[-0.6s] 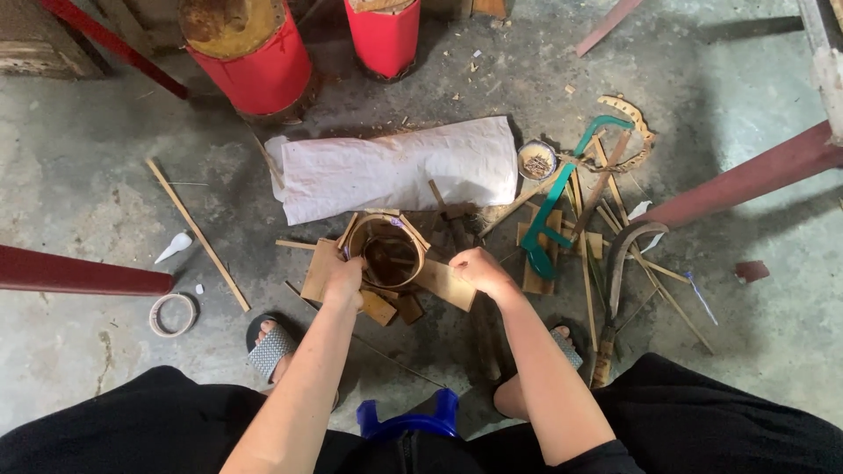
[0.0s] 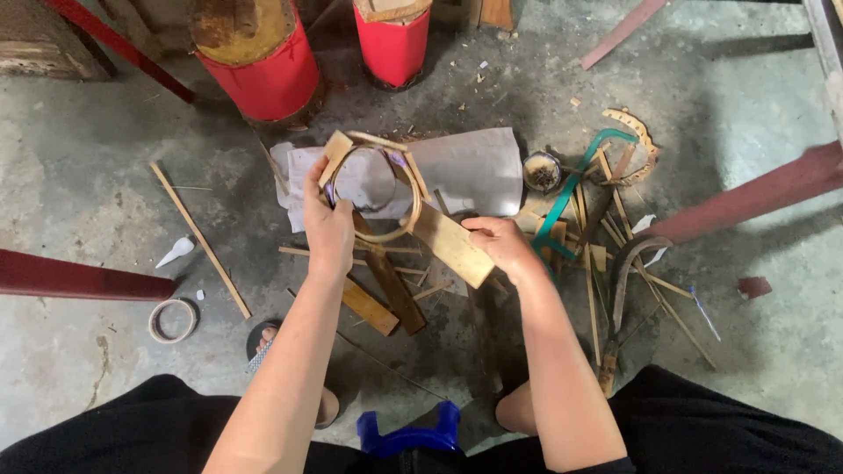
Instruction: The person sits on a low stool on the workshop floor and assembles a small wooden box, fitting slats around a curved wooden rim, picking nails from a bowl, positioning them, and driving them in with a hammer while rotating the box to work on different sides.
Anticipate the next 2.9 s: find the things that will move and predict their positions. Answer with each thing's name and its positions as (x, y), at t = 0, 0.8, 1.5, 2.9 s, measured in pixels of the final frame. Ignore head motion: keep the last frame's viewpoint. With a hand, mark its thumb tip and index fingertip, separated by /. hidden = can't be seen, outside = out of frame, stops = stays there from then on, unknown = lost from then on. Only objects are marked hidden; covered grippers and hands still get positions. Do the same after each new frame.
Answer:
wooden slat box with round rim: (379, 195) (386, 159) (381, 154) (396, 156)
left hand: (348, 210)/(327, 159) (366, 188)/(364, 145) (358, 190)/(340, 151) (382, 200)/(355, 148)
right hand: (472, 235)/(465, 222) (415, 211)/(415, 200) (413, 216)/(410, 203) (418, 228)/(418, 220)

